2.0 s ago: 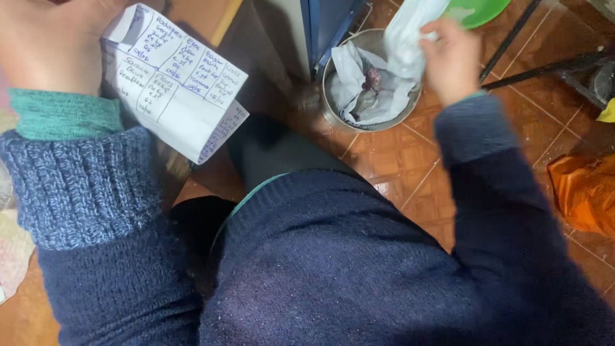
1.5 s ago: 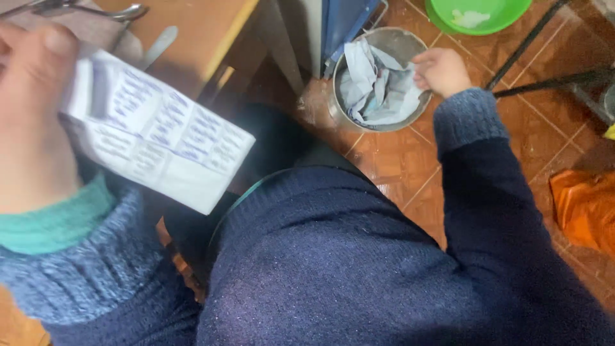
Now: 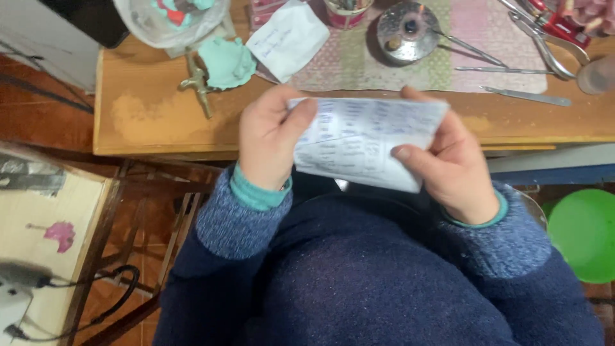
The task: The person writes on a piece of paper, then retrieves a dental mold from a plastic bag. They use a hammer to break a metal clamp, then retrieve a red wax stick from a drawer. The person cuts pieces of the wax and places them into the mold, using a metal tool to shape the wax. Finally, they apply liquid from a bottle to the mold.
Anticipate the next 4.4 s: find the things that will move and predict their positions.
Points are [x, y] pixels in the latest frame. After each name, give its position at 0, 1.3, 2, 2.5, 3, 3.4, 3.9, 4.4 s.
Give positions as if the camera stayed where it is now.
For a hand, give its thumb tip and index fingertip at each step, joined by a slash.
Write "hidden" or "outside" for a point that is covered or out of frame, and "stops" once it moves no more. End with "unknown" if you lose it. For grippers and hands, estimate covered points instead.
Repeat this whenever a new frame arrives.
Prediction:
paper sheet with handwritten table: [365, 142] [375, 145] [347, 141] [337, 134] [337, 129] stops
black ballpoint pen: hidden hidden [501, 89] [414, 102] [426, 125] [427, 124] stops
left hand: [310, 106]/[312, 104] [316, 151]/[330, 133] [307, 150]/[314, 136] [309, 148]/[319, 128] stops
right hand: [401, 149]/[411, 91] outside [484, 109]/[490, 105] [365, 110]/[374, 103] [370, 127]/[379, 124] [372, 126]/[382, 124] stops

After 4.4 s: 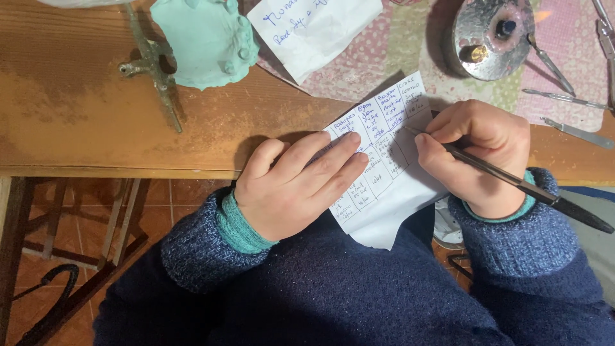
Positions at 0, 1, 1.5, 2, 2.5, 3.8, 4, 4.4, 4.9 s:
paper sheet with handwritten table: [386, 161] [384, 167] [380, 175] [374, 176] [378, 169] stops
black ballpoint pen: [507, 179] [505, 178] [487, 182] [481, 177] [502, 199] [496, 200] stops
left hand: [341, 178]/[359, 152] [343, 180]/[361, 153] [347, 187]/[371, 162] [343, 190]/[364, 163] [345, 184]/[366, 157] stops
right hand: [421, 144]/[437, 153] [431, 156]/[445, 147] [419, 161]/[424, 152] [416, 163]/[428, 153] [410, 162]/[431, 162] [405, 163]/[425, 165] [407, 160]/[426, 164] [410, 160]/[429, 164] [412, 156]/[431, 161]

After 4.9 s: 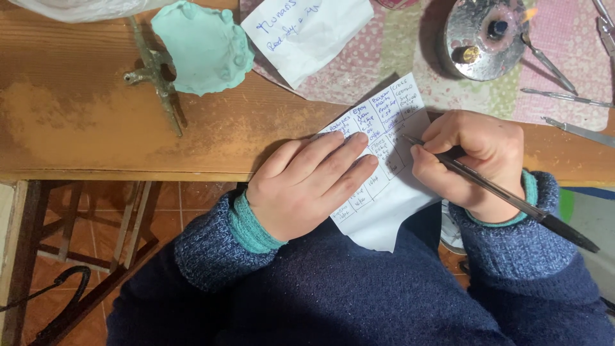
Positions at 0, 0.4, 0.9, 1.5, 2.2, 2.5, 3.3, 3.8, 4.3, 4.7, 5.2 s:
black ballpoint pen: [500, 193] [500, 193] [508, 204] [507, 206] [512, 205] [509, 207] [512, 203] [511, 206] stops
right hand: [415, 152]/[435, 158] [418, 151]/[435, 154] [418, 157]/[437, 161] [415, 161]/[437, 166] [416, 165]/[439, 168] [414, 167]/[438, 170] [420, 170]/[434, 168] [416, 171]/[431, 171] [417, 171]/[433, 172] [418, 167]/[434, 168] [417, 165]/[434, 166]

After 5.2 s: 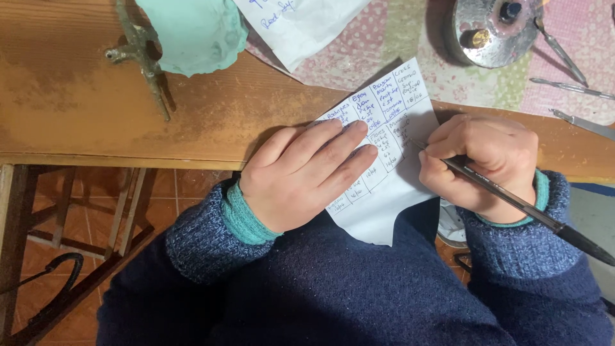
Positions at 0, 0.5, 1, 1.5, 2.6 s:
black ballpoint pen: [522, 205] [523, 208] [521, 216] [521, 217] [540, 200]
right hand: [422, 157]/[440, 159] [425, 165]/[442, 166] [423, 168]/[441, 170] [423, 165]/[442, 168] [434, 150]/[449, 157]

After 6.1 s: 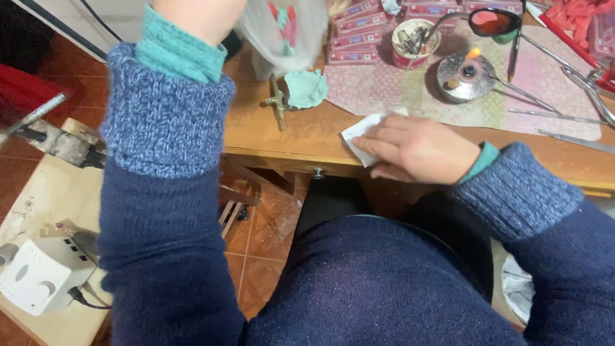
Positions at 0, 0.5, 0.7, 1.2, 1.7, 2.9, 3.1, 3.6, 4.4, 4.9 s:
small white handwritten note: [370, 136] [435, 185] [386, 174] hidden hidden hidden hidden hidden [335, 144] [330, 149]
clear plastic bag with dental casts: hidden [403, 102] [420, 116] [381, 113] [366, 127] [325, 161] [309, 110] [329, 137] [331, 142] [326, 147]
right hand: [375, 166]/[358, 138] [447, 198]/[418, 183] [406, 176]/[386, 161] [353, 117]/[352, 105] [371, 164]/[361, 140] [330, 154]/[325, 143] [315, 115]/[311, 99] [310, 93]/[313, 94] [317, 95]/[314, 91] [319, 124]/[302, 85]

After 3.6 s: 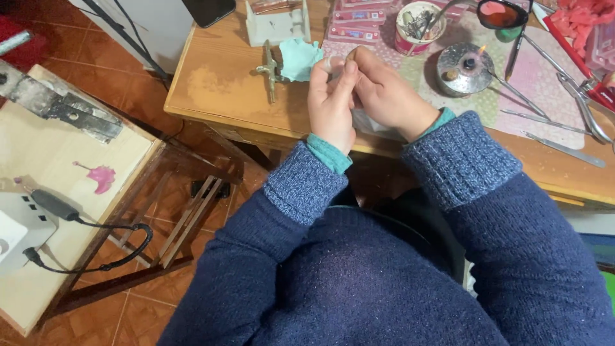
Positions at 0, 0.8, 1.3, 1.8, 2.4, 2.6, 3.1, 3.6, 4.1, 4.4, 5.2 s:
small white handwritten note: hidden [366, 125] [362, 130] [357, 127] [367, 133] [358, 171] [310, 154] [255, 136] [243, 67] [228, 61] [279, 54]
clear plastic bag with dental casts: [365, 115] [365, 122] [360, 126] [356, 123] [365, 132] [357, 168] [316, 227] [250, 136] [240, 67] [224, 64] [277, 55]
green dental mold on metal clamp: [296, 61] [296, 61] [296, 61] [296, 61] [296, 61] [296, 61] [296, 61] [296, 61] [324, 59] [331, 78] [394, 129]
left hand: [350, 66]/[344, 65] [341, 84]/[337, 81] [343, 86]/[335, 83] [336, 83]/[330, 86] [339, 152]/[340, 151] [345, 161]/[355, 152] [347, 221]/[343, 210] [256, 139]/[250, 114] [232, 49]/[207, 37] [248, 73]/[209, 35] [415, 160]/[411, 91]
right hand: [348, 67]/[349, 70] [350, 72]/[347, 68] [350, 102]/[342, 57] [345, 92]/[351, 80] [348, 85]/[357, 83] [330, 134]/[339, 129] [288, 207]/[276, 192] [290, 161]/[281, 129] [313, 87]/[341, 33] [329, 109]/[345, 24] [453, 207]/[450, 199]

